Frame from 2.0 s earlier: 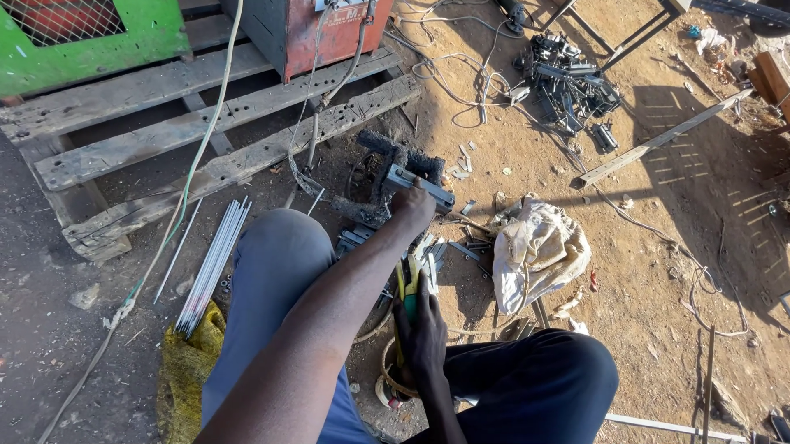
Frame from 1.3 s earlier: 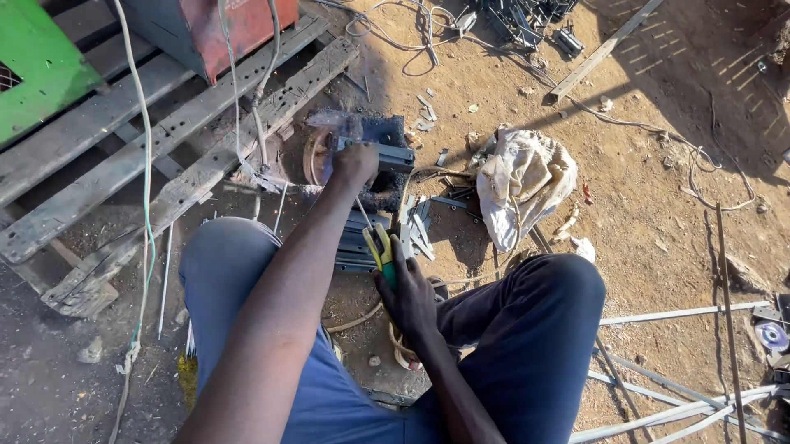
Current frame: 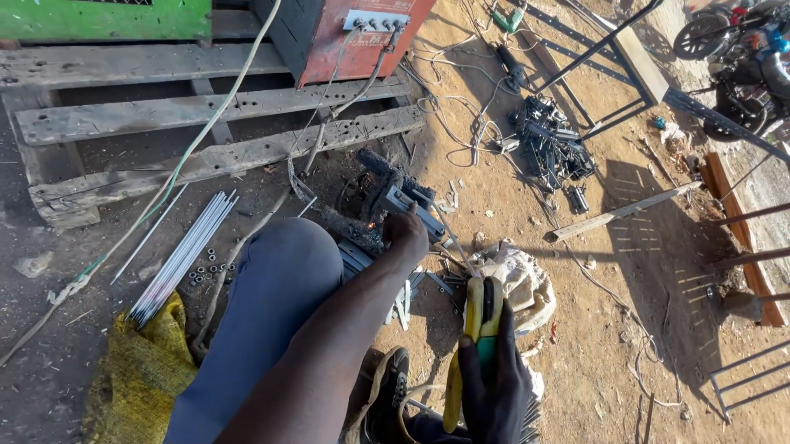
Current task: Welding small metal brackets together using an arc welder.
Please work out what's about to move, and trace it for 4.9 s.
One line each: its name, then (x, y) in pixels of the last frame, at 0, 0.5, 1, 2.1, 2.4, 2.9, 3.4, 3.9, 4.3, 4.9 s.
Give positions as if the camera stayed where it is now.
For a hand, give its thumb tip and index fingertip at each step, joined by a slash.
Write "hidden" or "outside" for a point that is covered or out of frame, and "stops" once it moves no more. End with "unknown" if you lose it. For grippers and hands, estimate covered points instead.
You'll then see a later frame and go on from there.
yellow and green electrode holder: (479, 345) (474, 326) (467, 323) (481, 326) (567, 358) (570, 372) (572, 385) (574, 398) (580, 408) (545, 393)
grey metal bracket with rod: (416, 212) (421, 207) (415, 205) (407, 211) (404, 206) (389, 218) (397, 227) (425, 211) stops
left hand: (420, 220)/(408, 233) (393, 239)/(381, 246) (411, 226)/(397, 227) (389, 229)/(381, 229) (361, 240)/(355, 242) (374, 234)/(366, 209) (391, 234)/(382, 208) (405, 219)/(403, 195) (406, 210)/(406, 196) (411, 217)/(418, 198)
right hand: (468, 336)/(513, 302) (461, 316)/(503, 287) (456, 310)/(498, 285) (473, 321)/(513, 294) (557, 335)/(590, 311) unknown

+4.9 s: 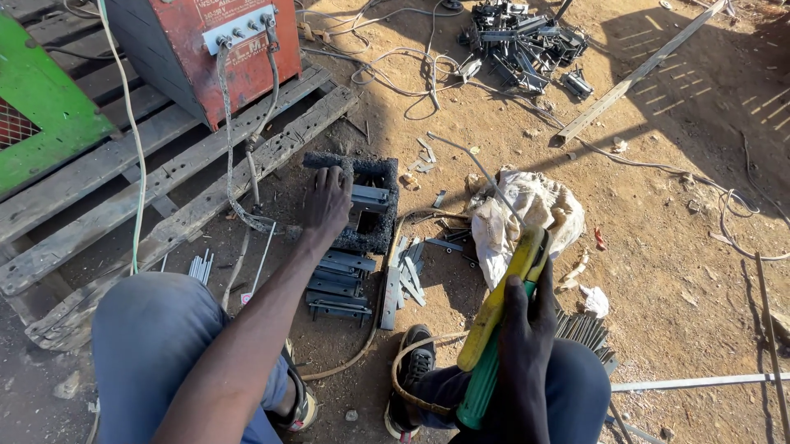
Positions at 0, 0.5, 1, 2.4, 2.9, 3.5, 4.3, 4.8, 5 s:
yellow and green electrode holder: (504, 321) (426, 329) (428, 328) (423, 329) (424, 337) (418, 330) (379, 307) (384, 299) (383, 302)
grey metal bracket with rod: (363, 196) (347, 191) (349, 194) (355, 190) (356, 194) (347, 190) (349, 193) stops
left hand: (350, 204)/(347, 184) (356, 223)/(355, 202) (361, 225)/(359, 201) (357, 223)/(358, 202) (360, 230)/(364, 204) (362, 209)/(346, 179) (357, 218)/(348, 188) (353, 221)/(361, 207) (352, 223)/(363, 208)
right hand: (514, 282)/(544, 255) (432, 283)/(455, 267) (437, 275)/(460, 267) (431, 290)/(446, 275) (426, 293)/(449, 275) (418, 289)/(439, 269) (365, 297)/(393, 239) (370, 293)/(396, 240) (373, 289)/(401, 237)

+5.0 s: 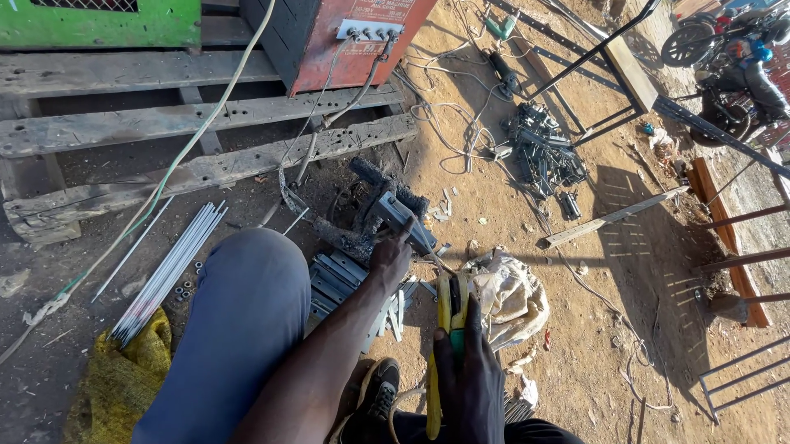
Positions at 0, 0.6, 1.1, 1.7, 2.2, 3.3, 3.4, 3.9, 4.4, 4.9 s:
yellow and green electrode holder: (449, 345) (454, 337) (460, 339) (461, 337) (453, 340) (465, 339) (453, 338) (446, 339) stops
left hand: (393, 245)/(405, 235) (393, 245)/(407, 228) (389, 246)/(391, 240) (386, 249)/(392, 242) (386, 246)/(387, 240) (383, 238)/(399, 232) (383, 241)/(398, 234) (390, 264)/(391, 256) (397, 256)/(390, 258) (385, 247)/(392, 241)

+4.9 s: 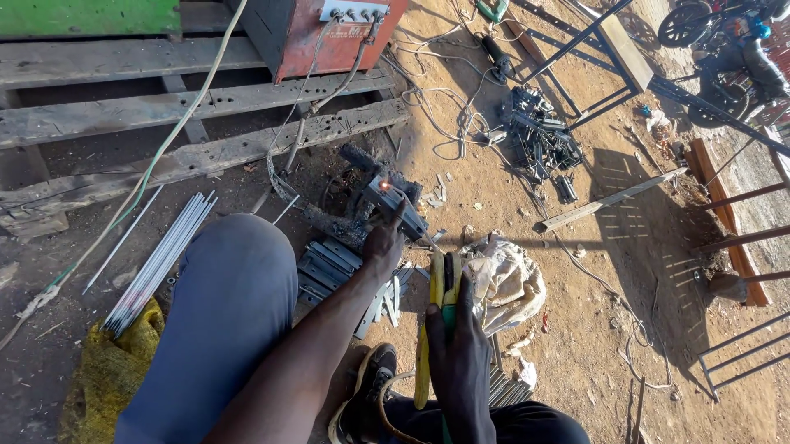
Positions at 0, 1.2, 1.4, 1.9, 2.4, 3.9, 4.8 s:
yellow and green electrode holder: (441, 321) (439, 320) (439, 319) (440, 318) (441, 320) (441, 319) (549, 347)
grey metal bracket with rod: (397, 206) (400, 208) (402, 209) (402, 208) (397, 206) (402, 206) (410, 217)
left hand: (378, 235)/(385, 229) (390, 245)/(390, 242) (382, 242)/(382, 237) (387, 238)/(382, 237) (380, 237)/(382, 232) (387, 243)/(381, 238) (398, 194)/(400, 192)
right hand: (433, 309)/(469, 276) (432, 309)/(469, 273) (434, 307)/(472, 271) (430, 309)/(467, 275) (431, 309)/(471, 273) (434, 308)/(472, 274) (569, 314)/(594, 301)

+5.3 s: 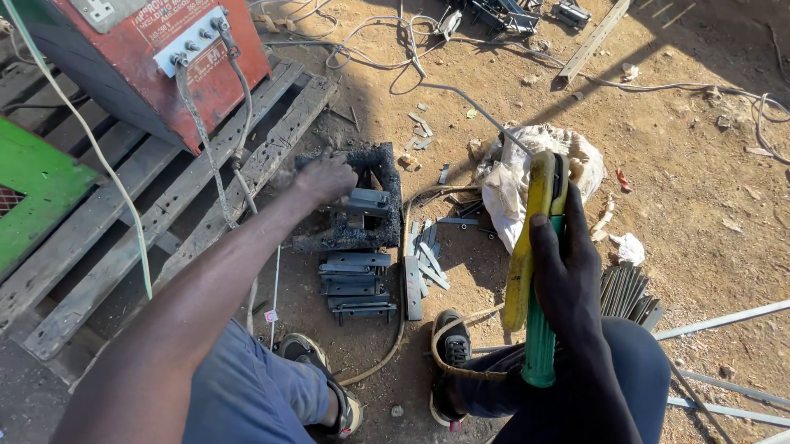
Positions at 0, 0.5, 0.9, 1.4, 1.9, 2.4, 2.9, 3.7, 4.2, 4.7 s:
yellow and green electrode holder: (539, 263) (540, 270) (536, 265) (549, 260) (789, 220) hidden hidden hidden hidden hidden
grey metal bracket with rod: (358, 200) (352, 203) (356, 205) (354, 200) (357, 197) (356, 205) (361, 202) (387, 209) (442, 243) (454, 254)
left hand: (341, 201)/(334, 188) (342, 203)/(330, 193) (351, 206)/(336, 193) (351, 201)/(337, 192) (359, 196)/(349, 191) (358, 200)/(345, 199) (364, 202)/(353, 196) (381, 201)/(365, 187) (408, 264)/(393, 233) (436, 272)/(414, 257)
right hand: (539, 221)/(570, 185) (540, 226)/(570, 189) (537, 224)/(570, 188) (548, 221)/(584, 179) outside (656, 402)/(679, 381) (365, 225)/(358, 239) (400, 215)/(386, 206) (440, 268)/(432, 248) (465, 273)/(446, 258)

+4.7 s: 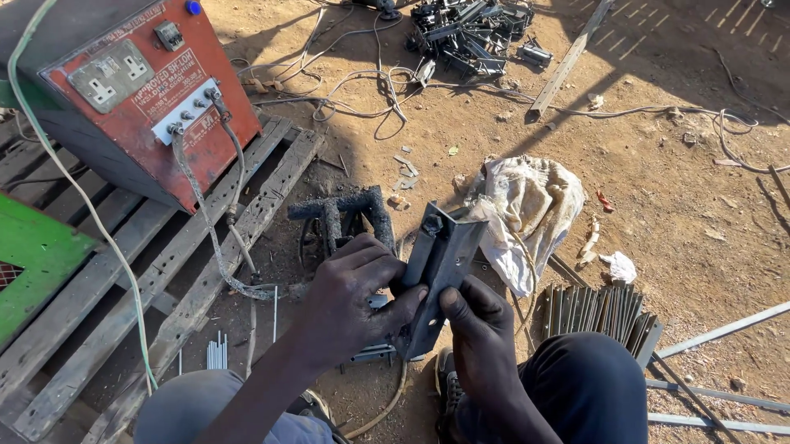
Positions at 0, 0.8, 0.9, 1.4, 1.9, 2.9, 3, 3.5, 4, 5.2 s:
grey metal bracket with rod: (437, 279) (419, 263) (418, 265) (421, 261) (439, 260) (419, 231) (416, 231) (399, 260) (394, 246) (374, 220)
left hand: (421, 296)/(400, 284) (405, 242)/(372, 272) (404, 241)/(373, 273) (411, 253)/(386, 263) (403, 279)/(397, 254) (314, 267)/(294, 258) (316, 264)/(299, 254) (313, 263)/(293, 260) (314, 260)/(293, 262) (367, 223)/(347, 227)
right hand: (450, 296)/(432, 284) (448, 253)/(432, 258) (448, 254)/(433, 258) (438, 265)/(421, 263) (439, 286)/(441, 281) (430, 243)/(424, 244) (422, 236)/(419, 236) (398, 257)/(399, 256) (409, 241)/(405, 250) (393, 214)/(383, 226)

